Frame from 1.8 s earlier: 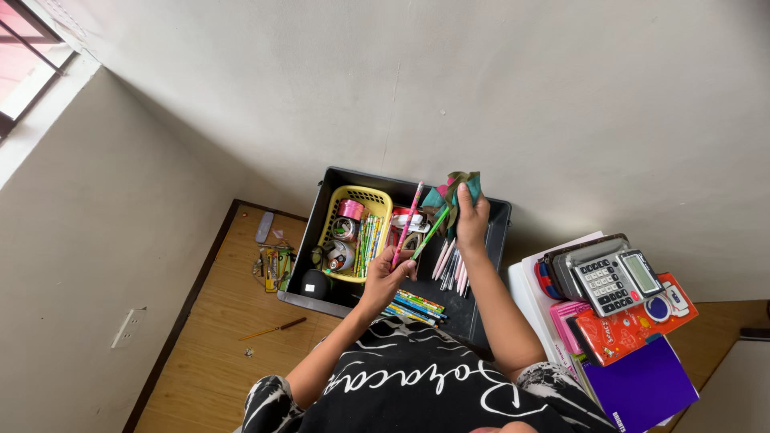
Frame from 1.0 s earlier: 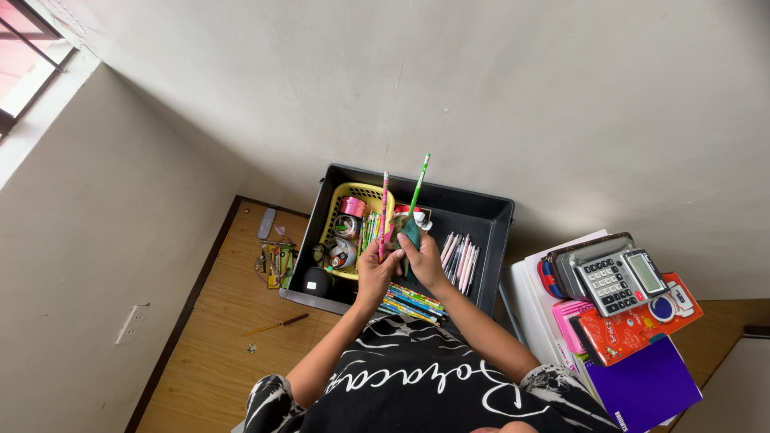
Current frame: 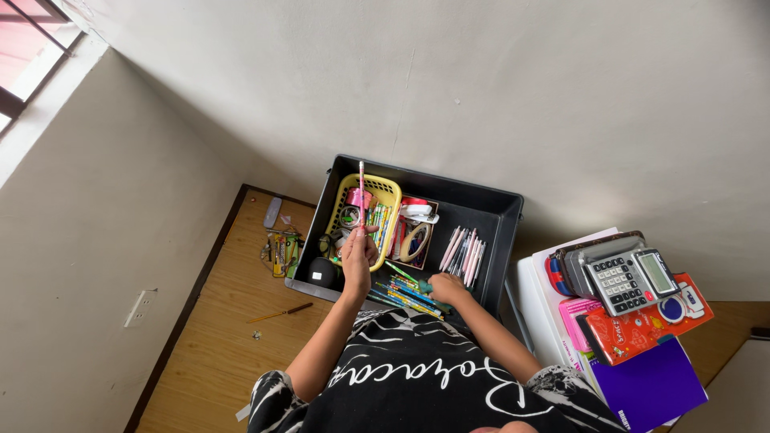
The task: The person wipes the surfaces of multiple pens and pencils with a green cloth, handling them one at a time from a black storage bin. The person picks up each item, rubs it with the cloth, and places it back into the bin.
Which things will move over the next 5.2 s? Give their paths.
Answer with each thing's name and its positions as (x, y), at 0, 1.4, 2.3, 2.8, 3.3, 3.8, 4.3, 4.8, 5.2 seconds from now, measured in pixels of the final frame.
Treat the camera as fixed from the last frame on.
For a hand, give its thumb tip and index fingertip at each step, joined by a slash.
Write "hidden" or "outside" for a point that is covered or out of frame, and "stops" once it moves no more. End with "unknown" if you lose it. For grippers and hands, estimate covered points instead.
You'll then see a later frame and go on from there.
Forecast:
green patterned cloth: (427, 290) (416, 229) (429, 215) (449, 196) (453, 187) (408, 220) (406, 229) (419, 215) (438, 198)
pink pencil: (362, 202) (410, 209) (430, 216) (432, 229) (434, 225) (415, 201) (410, 200) (421, 213) (423, 236)
left hand: (360, 231)/(376, 230) (398, 247)/(403, 249) (414, 251)/(416, 265) (414, 253)/(421, 269) (414, 260)/(425, 261) (404, 249)/(404, 249) (403, 252)/(403, 258) (406, 260)/(409, 264) (407, 268)/(411, 277)
right hand: (429, 299)/(429, 283) (426, 219)/(414, 221) (430, 205)/(424, 208) (454, 186)/(445, 184) (461, 176)/(450, 176) (407, 213)/(401, 218) (397, 235)/(396, 234) (418, 206)/(414, 215) (438, 191)/(430, 192)

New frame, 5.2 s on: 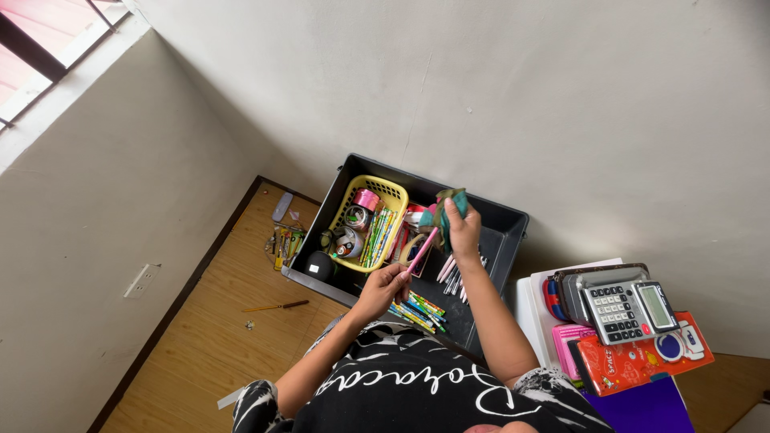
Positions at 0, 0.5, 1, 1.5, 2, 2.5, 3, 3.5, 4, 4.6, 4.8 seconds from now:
green patterned cloth: (446, 208) (445, 206) (416, 236) (418, 234) (446, 212) (434, 232) (408, 262) (420, 284) (435, 316) (442, 328) (440, 324)
pink pencil: (427, 243) (426, 245) (425, 216) (425, 225) (430, 248) (432, 241) (409, 226) (404, 267) (411, 304) hidden hidden
left hand: (407, 272)/(410, 282) (406, 278)/(408, 287) (409, 264)/(410, 270) (413, 271)/(411, 275) (416, 284)/(410, 288) (419, 287)/(413, 288) (407, 284)/(373, 238) (371, 272)/(365, 260) (353, 264)/(355, 261) (371, 258)/(369, 259) (370, 258)/(369, 256)
right hand: (448, 201)/(440, 201) (452, 196)/(442, 196) (415, 230)/(409, 232) (418, 227)/(414, 230) (452, 202)/(443, 201) (437, 223)/(427, 222) (400, 264)/(395, 263) (419, 295)/(422, 288) (437, 321)/(433, 313) (439, 333)/(443, 321) (440, 327)/(443, 318)

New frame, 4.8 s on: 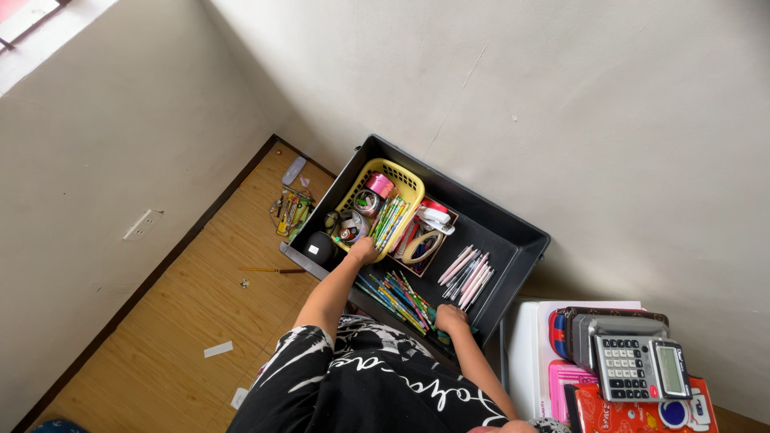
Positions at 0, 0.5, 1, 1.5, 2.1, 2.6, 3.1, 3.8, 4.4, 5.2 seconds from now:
green patterned cloth: (437, 322) (438, 297) (438, 292) (437, 291) (436, 292) (437, 289) (431, 272) (426, 226) (444, 225) (434, 219)
yellow patterned pencil: hidden hidden hidden hidden hidden (391, 221) (395, 217) (431, 211) (453, 217) (447, 206)
green patterned pencil: hidden hidden hidden hidden hidden (384, 215) (393, 200) (411, 202) (432, 226) (428, 210)
left hand: (378, 245)/(377, 242) (381, 247)/(375, 243) (381, 245)/(377, 243) (380, 245)/(377, 247) (378, 244)/(375, 244) (378, 237)/(379, 231) (386, 221)/(392, 213) (407, 231)/(403, 225) (414, 254)/(409, 257) (416, 236)/(415, 247)
right hand: (437, 325)/(441, 316) (435, 304)/(441, 300) (431, 299)/(439, 296) (429, 297)/(437, 295) (429, 297)/(438, 294) (432, 294)/(440, 290) (424, 269)/(428, 273) (434, 226)/(428, 216) (448, 214)/(443, 212) (440, 211)/(431, 210)

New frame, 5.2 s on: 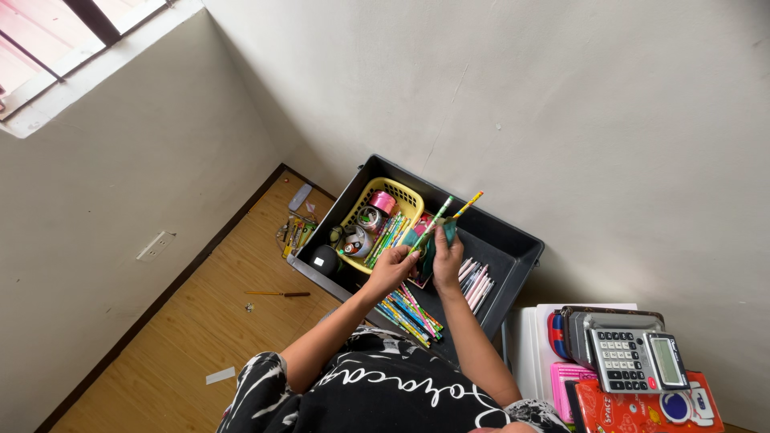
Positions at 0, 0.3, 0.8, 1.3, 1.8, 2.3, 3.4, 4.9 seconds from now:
green patterned cloth: (436, 236) (437, 234) (468, 222) (473, 218) (436, 234) (427, 240) (474, 213) (423, 238)
yellow patterned pencil: (448, 224) (444, 228) (437, 241) (443, 237) (449, 225) (442, 221) (437, 241) (441, 211)
green patterned pencil: (430, 227) (422, 223) (422, 229) (419, 221) (417, 222) (414, 224) (413, 228) (409, 223)
right hand: (441, 228)/(432, 228) (440, 227)/(432, 227) (477, 213)/(467, 212) (489, 208)/(481, 206) (439, 228)/(430, 231) (417, 239)/(417, 242) (486, 205)/(477, 207) (415, 236)/(412, 238)

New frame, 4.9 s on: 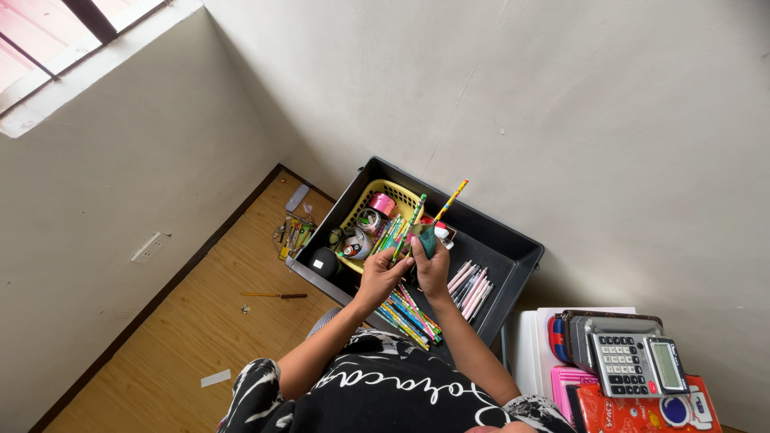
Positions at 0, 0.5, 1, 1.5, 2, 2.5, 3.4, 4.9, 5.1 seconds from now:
green patterned cloth: (423, 241) (441, 230) (461, 215) (471, 209) (458, 218) (436, 231) (436, 230) (422, 247) (427, 254)
yellow patterned pencil: (440, 214) (444, 225) (439, 239) (440, 244) (445, 235) (443, 224) (439, 225) stops
green patterned pencil: (409, 226) (418, 234) (418, 238) (418, 239) (423, 242) (417, 237) (414, 238) (417, 233) (423, 238)
left hand: (411, 259)/(408, 265) (420, 267)/(417, 267) (421, 270)/(411, 276) (414, 267)/(412, 281) (420, 270)/(416, 282) (416, 266)/(415, 271) stops
right hand: (415, 239)/(412, 241) (441, 223)/(434, 233) (464, 208)/(452, 209) (484, 199)/(472, 199) (465, 210)/(453, 210) (440, 223)/(431, 232) (434, 226)/(426, 230) (416, 246)/(411, 248) (419, 253)/(415, 251)

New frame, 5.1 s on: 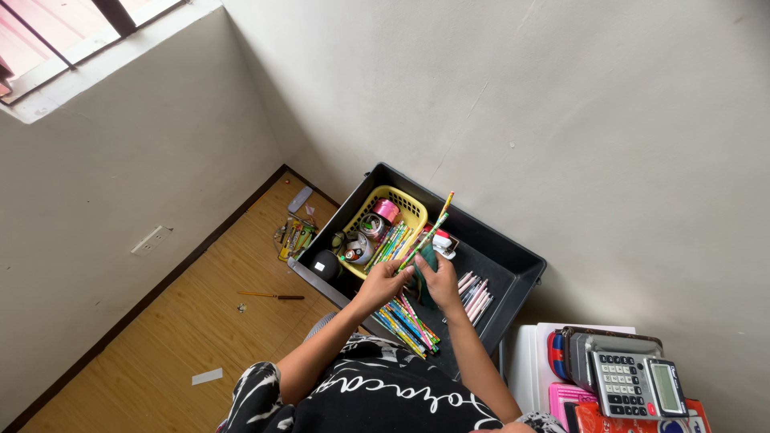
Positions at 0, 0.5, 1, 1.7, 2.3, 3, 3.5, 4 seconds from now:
green patterned cloth: (426, 259) (421, 308) (426, 335) (424, 302) (422, 259) (423, 252) (428, 246) (452, 237)
yellow patterned pencil: (437, 225) (407, 289) (410, 312) hidden hidden hidden hidden hidden
green patterned pencil: (422, 242) (397, 221) (387, 217) (386, 213) (419, 232) (436, 237) (438, 239) (440, 253)
left hand: (414, 268)/(410, 280) (385, 250)/(395, 257) (377, 251)/(388, 247) (380, 250)/(388, 238) (398, 268)/(407, 265) (414, 270)/(408, 279) (416, 273)/(408, 277) (420, 281)/(409, 284)
right hand: (417, 257)/(414, 254) (418, 319)/(422, 313) (421, 345)/(425, 332) (418, 301)/(419, 302) (439, 251)/(426, 245) (427, 243)/(422, 245) (435, 236)/(429, 240) (460, 226)/(453, 229)

